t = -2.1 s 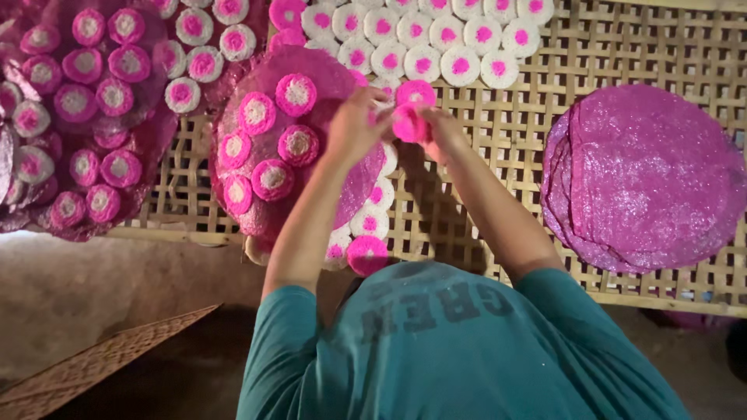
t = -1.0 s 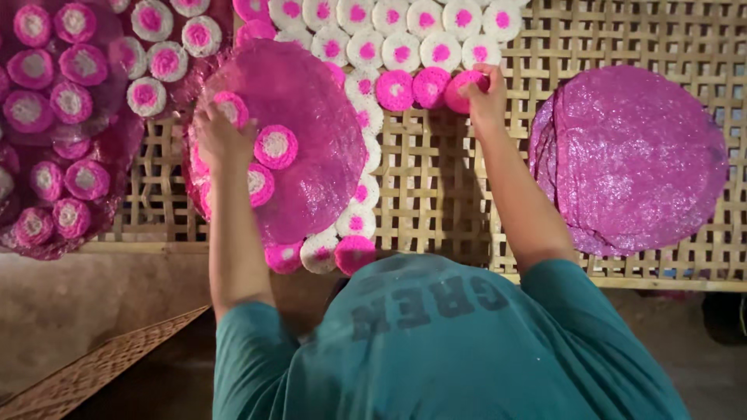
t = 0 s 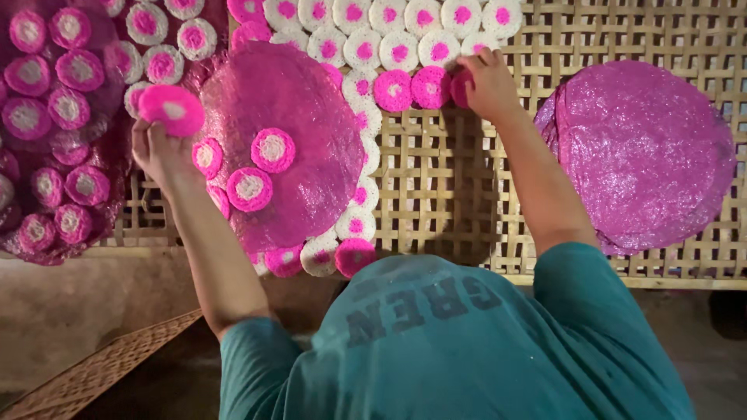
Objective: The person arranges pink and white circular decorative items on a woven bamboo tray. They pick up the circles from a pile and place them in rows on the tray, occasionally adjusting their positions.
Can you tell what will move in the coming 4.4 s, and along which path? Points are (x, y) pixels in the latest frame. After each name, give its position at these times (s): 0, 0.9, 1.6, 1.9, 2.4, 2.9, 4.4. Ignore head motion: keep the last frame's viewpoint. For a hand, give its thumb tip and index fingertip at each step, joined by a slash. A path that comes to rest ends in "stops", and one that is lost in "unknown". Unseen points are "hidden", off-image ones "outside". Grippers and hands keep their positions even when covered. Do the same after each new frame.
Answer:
pink disc with white center: (170, 110) (393, 121) (386, 117) stops
pink disc with white center: (249, 189) hidden (387, 144) (431, 112) (416, 120) stops
pink disc with white center: (273, 149) (273, 149) (273, 149) (273, 149) (375, 170) (473, 109) (366, 182)
pink disc with white center: (207, 157) (207, 157) (207, 157) (207, 157) (207, 157) (219, 147) (404, 152)
left hand: (156, 122)/(148, 112) (267, 137)/(252, 111) (314, 161)/(302, 139) (244, 179)/(228, 164) (359, 186)/(355, 172) (220, 147)/(208, 151) (231, 194)/(215, 174)
right hand: (470, 82)/(462, 69) (404, 117)/(405, 104) (395, 137)/(388, 122) (434, 112)/(441, 94) (404, 144)/(378, 156) (477, 105)/(484, 90) (415, 150)/(418, 131)

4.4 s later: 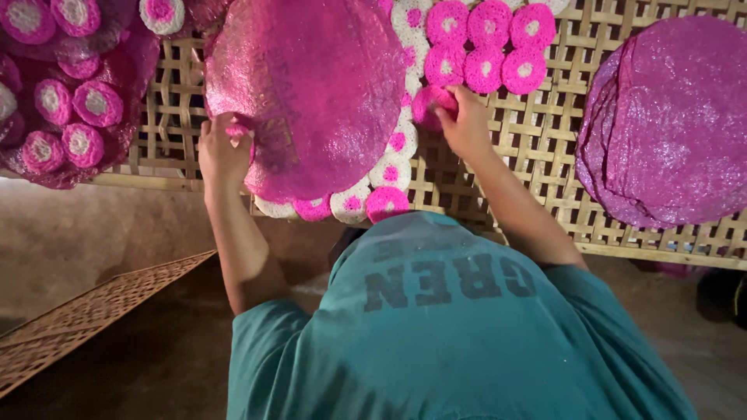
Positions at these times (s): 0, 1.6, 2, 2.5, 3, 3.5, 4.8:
pink disc with white center: (433, 106) hidden (401, 82) stops
pink disc with white center: (237, 131) hidden hidden (442, 115) (400, 135) (400, 114) (400, 114)
round pink plastic sheet: (306, 93) (283, 87) (331, 102) (336, 105) (269, 100) (330, 83) (643, 76)
left hand: (244, 136)/(227, 113) (232, 93)/(237, 89) (313, 139)/(288, 111) (374, 185)/(367, 164) (230, 140)/(228, 140) (369, 136)/(368, 120) (322, 144)/(303, 121)
right hand: (440, 109)/(446, 89) (312, 119)/(302, 64) unknown

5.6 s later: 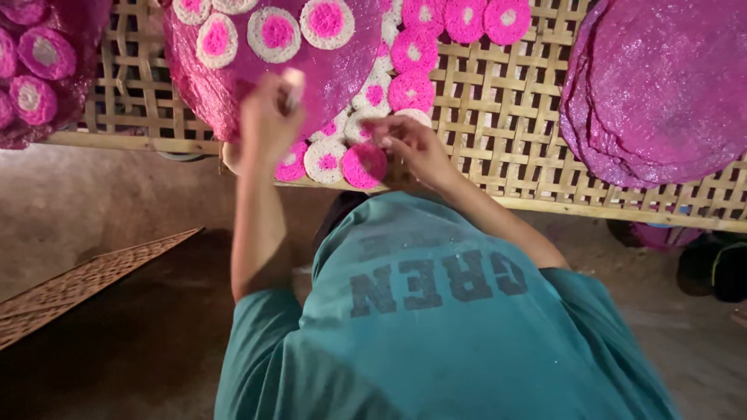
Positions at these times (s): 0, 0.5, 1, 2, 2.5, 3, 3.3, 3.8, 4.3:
white disc with pink center: (292, 91) (406, 158) (404, 139) (407, 111) stops
white disc with pink center: (327, 21) (327, 21) (335, 5) outside outside stops
white disc with pink center: hidden hidden hidden outside outside (491, 3) outside stops
white disc with pink center: (274, 34) (274, 34) (274, 34) (274, 34) (274, 34) (274, 34) (331, 26) (436, 71) (454, 30)
white disc with pink center: (217, 40) (217, 40) (217, 40) (217, 40) (217, 40) (217, 40) (217, 40) (215, 21) (342, 21)
left hand: (301, 107)/(292, 94) (332, 48)/(317, 24) (325, 3)/outside outside (410, 40)/(405, 12) (262, 36)/(249, 4) (335, 48)/(330, 36) (207, 19)/(192, 18) (344, 57)/(336, 36)
right hand: (386, 137)/(379, 121) (412, 161)/(407, 135) (407, 136)/(407, 105) (439, 30)/outside (438, 14)/(423, 13) (487, 41)/(495, 19) (443, 52)/(440, 39) (443, 84)/(449, 73) (417, 75)/(403, 70)

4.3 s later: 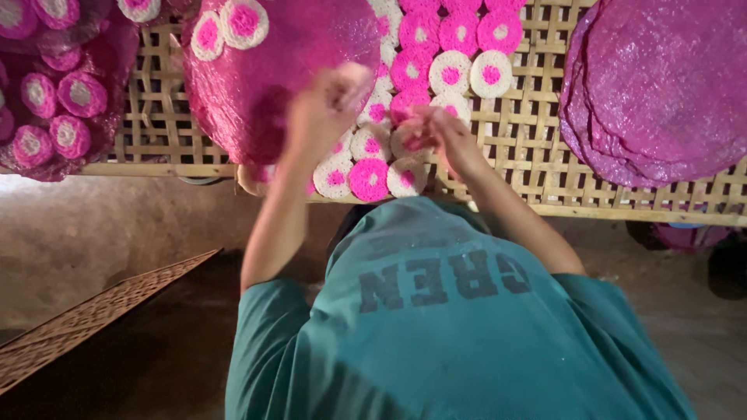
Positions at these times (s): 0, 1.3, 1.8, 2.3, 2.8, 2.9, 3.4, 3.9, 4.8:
white disc with pink center: (354, 82) (509, 112) stops
white disc with pink center: hidden (441, 69) (448, 149) (431, 129) stops
white disc with pink center: (244, 21) (244, 21) (236, 25) (485, 146) (462, 179) (461, 183) (417, 165) stops
white disc with pink center: (208, 35) (208, 35) (208, 35) (208, 35) (203, 34) (200, 40) (342, 80) (465, 136) (460, 134)
round pink plastic sheet: (282, 64) (282, 64) (282, 64) (282, 64) (282, 64) (282, 64) (282, 64) (282, 64) (254, 56)
left hand: (356, 108)/(348, 87) (382, 72)/(378, 44) (218, 14)/outside (360, 97)/(339, 49) (197, 40)/(189, 17) (185, 45)/(186, 30) (319, 63)/(318, 41) (355, 97)/(323, 56) (297, 60)/(293, 40)
right hand: (427, 121)/(413, 116) (446, 75)/(440, 58) (444, 148)/(451, 124) (490, 153)/(487, 133) (473, 179)/(481, 160) (478, 171)/(492, 153) (441, 147)/(436, 122) (467, 136)/(468, 121) (446, 92)/(442, 79)

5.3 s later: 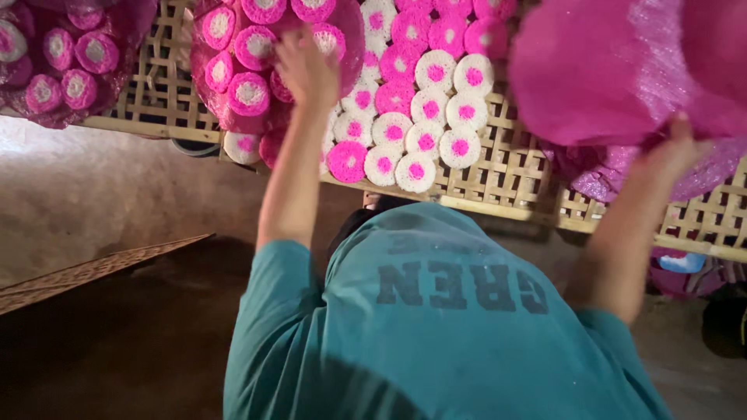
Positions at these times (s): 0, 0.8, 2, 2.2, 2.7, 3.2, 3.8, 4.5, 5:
pink disc with white center: (326, 43) (464, 175) (498, 197) stops
round pink plastic sheet: (630, 64) (648, 130) (667, 141) (673, 137) (664, 81) (664, 81) (664, 81) hidden hidden
stack of round pink plastic sheets: (636, 163) (636, 163) (636, 163) (636, 163) (636, 163) (636, 163) (636, 163) outside outside
left hand: (336, 45)/(313, 22) (414, 148)/(407, 126) (386, 135)/(387, 122) (385, 135)/(387, 120) (431, 144)/(437, 126) (497, 128)/(509, 104) (474, 109)/(471, 85) (445, 105)/(420, 80) (488, 137)/(493, 114)
right hand: (681, 113)/(710, 115) (456, 167)/(454, 150) (695, 188)/(712, 206) (680, 195)/(718, 214) (657, 173)/(694, 184) (606, 112)/(638, 85) (669, 93)/(713, 75) (591, 133)/(590, 121) outside

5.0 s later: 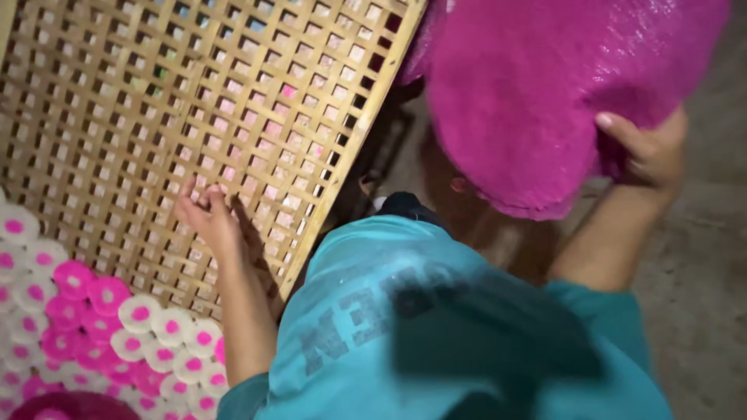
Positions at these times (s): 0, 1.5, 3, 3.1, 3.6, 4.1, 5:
pink disc with white center: hidden hidden (201, 155) (233, 148) (252, 140) (265, 152) (109, 4)
pink disc with white center: hidden hidden (163, 196) (172, 173) (197, 150) (202, 158) (181, 167)
round pink plastic sheet with pink discs: outside outside (188, 234) (202, 227) (224, 211) stops
left hand: (213, 189)/(192, 178) (276, 190)/(250, 178) (245, 173)/(240, 165) (303, 148)/(271, 138) (202, 164)/(180, 172) (195, 161)/(186, 165) (177, 173)/(167, 173)
right hand: (602, 115)/(630, 70) (567, 18)/(575, 19) (293, 38)/(288, 30) (278, 59)/(272, 58) (269, 143)/(244, 136) (219, 114)/(225, 117) outside

